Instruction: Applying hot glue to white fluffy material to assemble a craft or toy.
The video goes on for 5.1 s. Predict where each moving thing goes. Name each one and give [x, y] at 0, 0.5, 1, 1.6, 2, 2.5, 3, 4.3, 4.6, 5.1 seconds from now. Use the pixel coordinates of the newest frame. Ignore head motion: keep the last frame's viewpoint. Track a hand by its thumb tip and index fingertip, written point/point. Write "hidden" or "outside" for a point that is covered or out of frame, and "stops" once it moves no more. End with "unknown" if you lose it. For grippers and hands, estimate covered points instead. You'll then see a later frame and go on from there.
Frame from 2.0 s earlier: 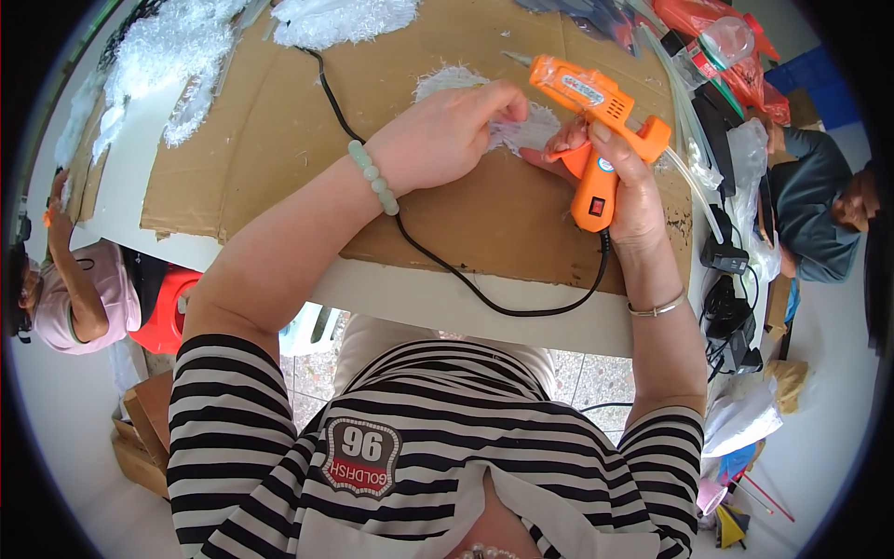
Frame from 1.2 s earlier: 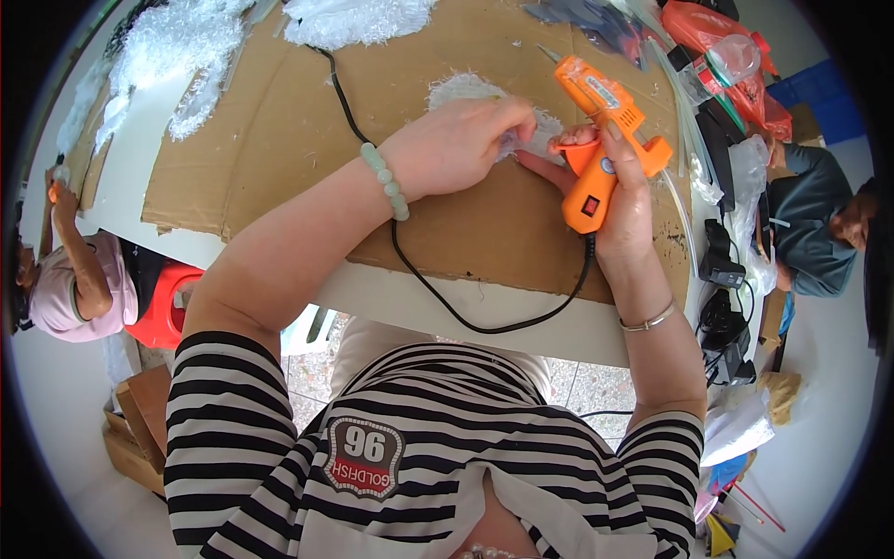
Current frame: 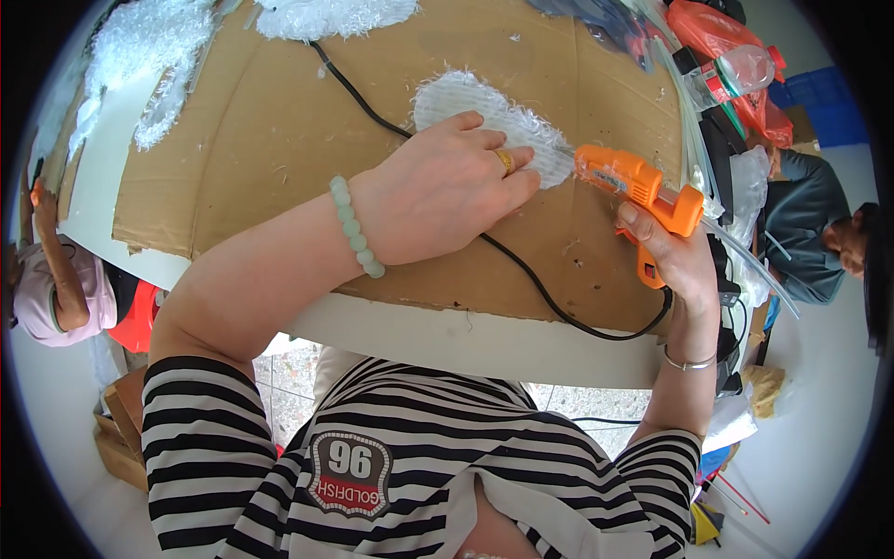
left hand: [497, 189]/[511, 174] [493, 191]/[503, 187] [485, 206]/[504, 189] [494, 205]/[494, 196] [491, 203]/[491, 196] [487, 207]/[503, 193] [488, 207]/[506, 194] [490, 197]/[488, 190] [479, 158]/[481, 145] [464, 48]/[454, 40]
right hand: [623, 210]/[623, 203] [612, 201]/[615, 196] [591, 185]/[596, 181] [581, 160]/[585, 152] [574, 161]/[579, 149] [552, 138]/[563, 135] [528, 122]/[544, 124] [653, 132]/[615, 144] [639, 132]/[603, 143] [625, 131]/[589, 149]

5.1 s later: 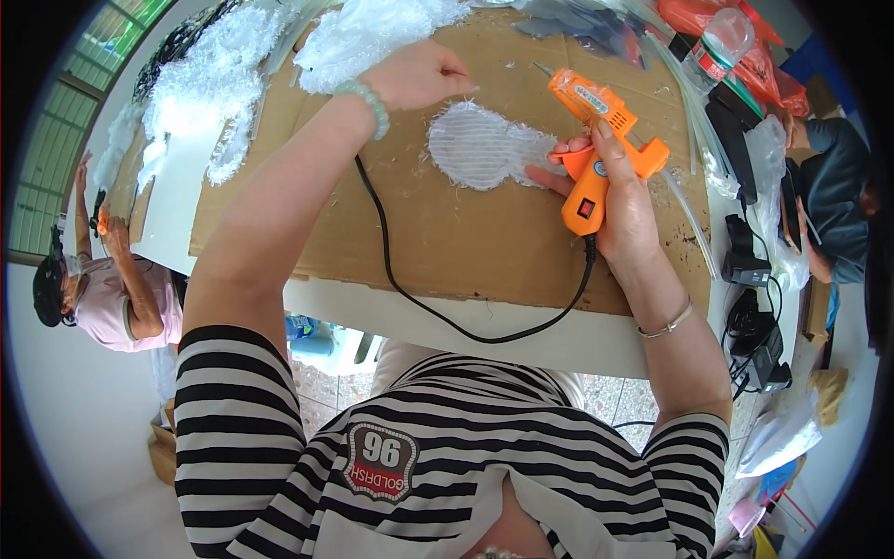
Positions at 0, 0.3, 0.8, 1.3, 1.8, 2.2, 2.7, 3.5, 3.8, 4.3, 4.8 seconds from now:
left hand: [467, 83]/[461, 77] [480, 103]/[474, 101] [462, 110]/[461, 109] [467, 109]/[490, 96] [457, 142]/[482, 134] [489, 135]/[515, 120] [499, 157]/[528, 140] [503, 185]/[528, 169] [500, 192]/[530, 176] [420, 102]/[424, 93] [408, 93]/[437, 70]
right hand: [605, 124]/[578, 147] [604, 126]/[576, 145] [601, 128]/[573, 149] [600, 129]/[572, 150] [602, 127]/[574, 147] [612, 129]/[591, 135] [629, 123]/[605, 140] [622, 117]/[602, 120] [584, 112]/[568, 116] [587, 117]/[573, 122] [587, 123]/[571, 126]

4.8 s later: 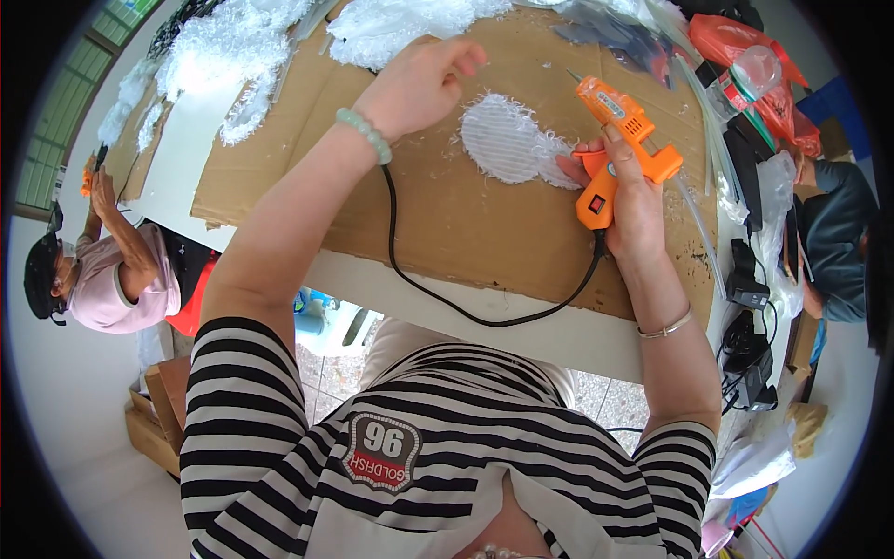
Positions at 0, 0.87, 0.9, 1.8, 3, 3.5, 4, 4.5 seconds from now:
left hand: [442, 77]/[474, 59] [476, 102]/[522, 86] [478, 105]/[522, 89] [484, 157]/[485, 152] [438, 97]/[463, 82] [454, 112]/[476, 91] stops
right hand: [614, 130]/[597, 132] [612, 133]/[598, 131] [612, 134]/[598, 131] [665, 223]/[657, 221] [576, 201]/[589, 187] [547, 156]/[557, 153] [548, 156]/[556, 161] [546, 170]/[557, 171]

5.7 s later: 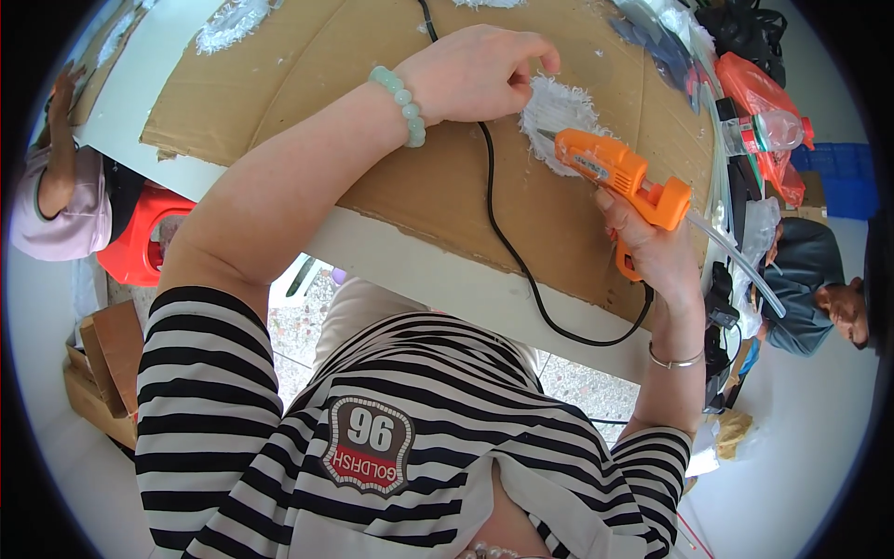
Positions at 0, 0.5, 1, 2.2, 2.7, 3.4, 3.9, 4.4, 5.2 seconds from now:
left hand: [518, 83]/[543, 67] [521, 87]/[548, 72] [515, 85]/[544, 74] [518, 87]/[550, 73] [519, 88]/[550, 72] [496, 60]/[505, 58] [528, 82]/[529, 78] [540, 70]/[538, 66] [530, 96]/[530, 87]
right hand: [601, 198]/[605, 199] [606, 219]/[608, 218] [638, 238]/[636, 229] [618, 237]/[622, 225] [604, 226]/[608, 222] [705, 174]/[673, 168] [682, 167]/[654, 175] [678, 166]/[650, 172] [669, 160]/[640, 162]

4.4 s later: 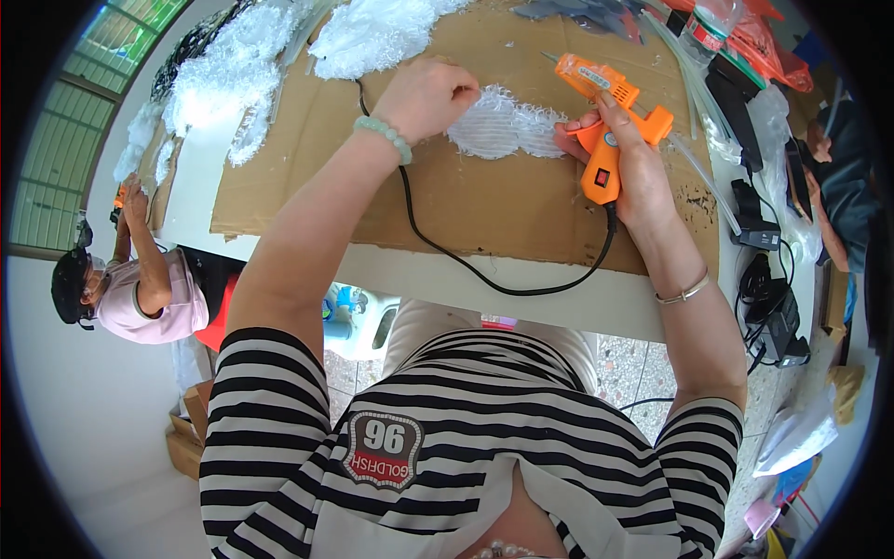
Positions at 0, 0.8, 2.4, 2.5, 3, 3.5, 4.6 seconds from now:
left hand: [467, 87]/[468, 84] [465, 111]/[464, 104] [474, 135]/[479, 127] [473, 127]/[480, 110] [504, 150]/[520, 87] [494, 89]/[479, 44] [497, 167]/[501, 146]

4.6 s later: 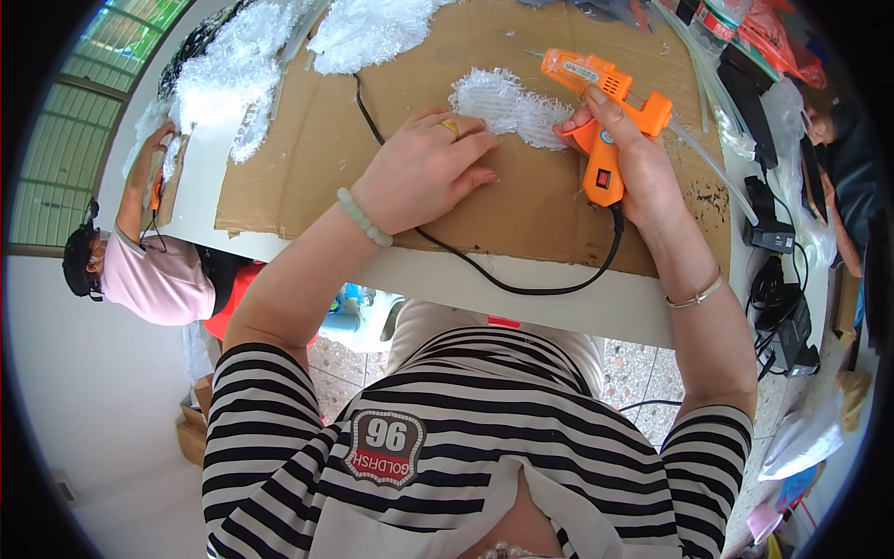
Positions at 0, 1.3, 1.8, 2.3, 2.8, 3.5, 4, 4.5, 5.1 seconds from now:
left hand: [491, 163]/[495, 141] [447, 106]/[446, 91] [446, 85]/[447, 78] [458, 110]/[455, 101] [464, 134]/[457, 117] [480, 140]/[476, 120] [439, 81]/[451, 72] [463, 135]/[479, 127] [435, 85]/[445, 84]

